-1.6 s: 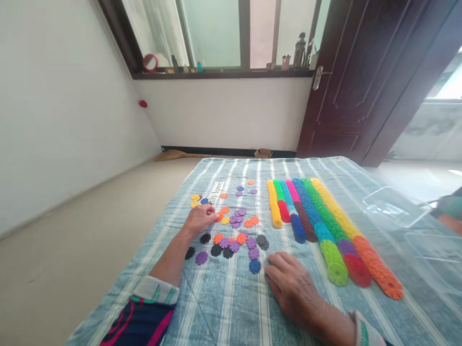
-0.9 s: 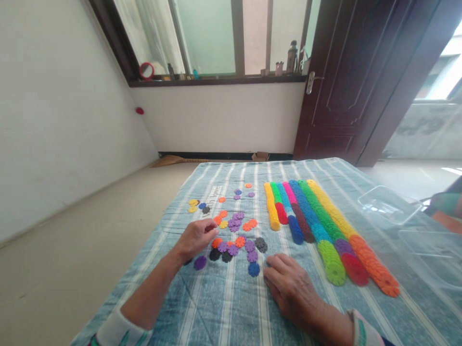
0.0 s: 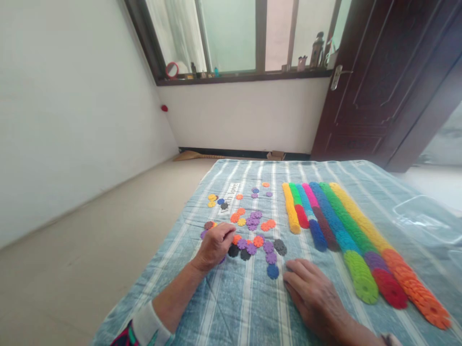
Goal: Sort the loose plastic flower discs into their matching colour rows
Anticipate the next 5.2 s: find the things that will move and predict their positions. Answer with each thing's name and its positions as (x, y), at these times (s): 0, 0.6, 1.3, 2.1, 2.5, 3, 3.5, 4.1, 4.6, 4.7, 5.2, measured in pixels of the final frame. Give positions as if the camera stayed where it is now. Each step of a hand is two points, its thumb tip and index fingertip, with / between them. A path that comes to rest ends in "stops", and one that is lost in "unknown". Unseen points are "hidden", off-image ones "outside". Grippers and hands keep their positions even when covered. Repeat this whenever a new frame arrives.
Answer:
yellow plastic flower disc: hidden hidden (214, 225) (212, 227) (212, 226) (212, 226) (216, 225) (227, 222) (243, 221) stops
left hand: (234, 233)/(238, 235) (233, 232)/(237, 235) (214, 227)/(218, 225) (213, 232)/(212, 229) (212, 233)/(211, 228) (215, 230)/(216, 225) (217, 229)/(218, 224) (228, 227)/(230, 220) (239, 227)/(245, 223) stops

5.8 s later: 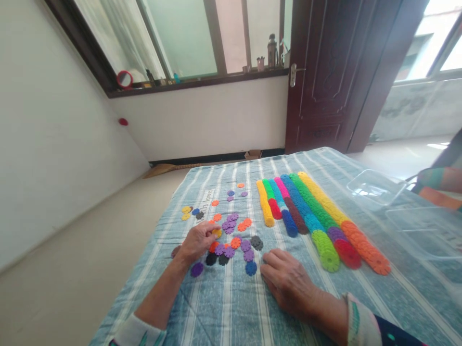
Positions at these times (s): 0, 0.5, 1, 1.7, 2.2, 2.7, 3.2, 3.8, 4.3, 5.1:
yellow plastic flower disc: (217, 233) (243, 225) (271, 220) (270, 225) (270, 225) (270, 225) (270, 225) hidden hidden hidden
yellow plastic flower disc: (217, 234) (242, 226) (271, 221) hidden hidden hidden hidden hidden hidden hidden
yellow plastic flower disc: (186, 216) (186, 216) (186, 216) (186, 216) (186, 216) (185, 218) (195, 221) (270, 224) stops
left hand: (217, 234)/(221, 232) (242, 226)/(242, 227) (266, 221)/(271, 221) (254, 223)/(256, 228) (185, 227)/(189, 229) (187, 220)/(185, 222) (192, 221)/(193, 222) (266, 222)/(270, 226) (257, 221)/(261, 226) (198, 227)/(202, 228)

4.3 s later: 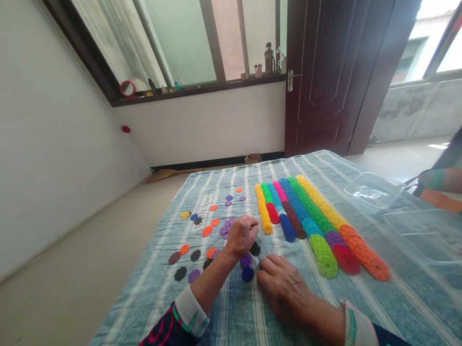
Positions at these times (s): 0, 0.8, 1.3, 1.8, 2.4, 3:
left hand: (255, 226)/(259, 231) (197, 233)/(200, 234) (203, 234)/(206, 237) (208, 235)/(210, 240) stops

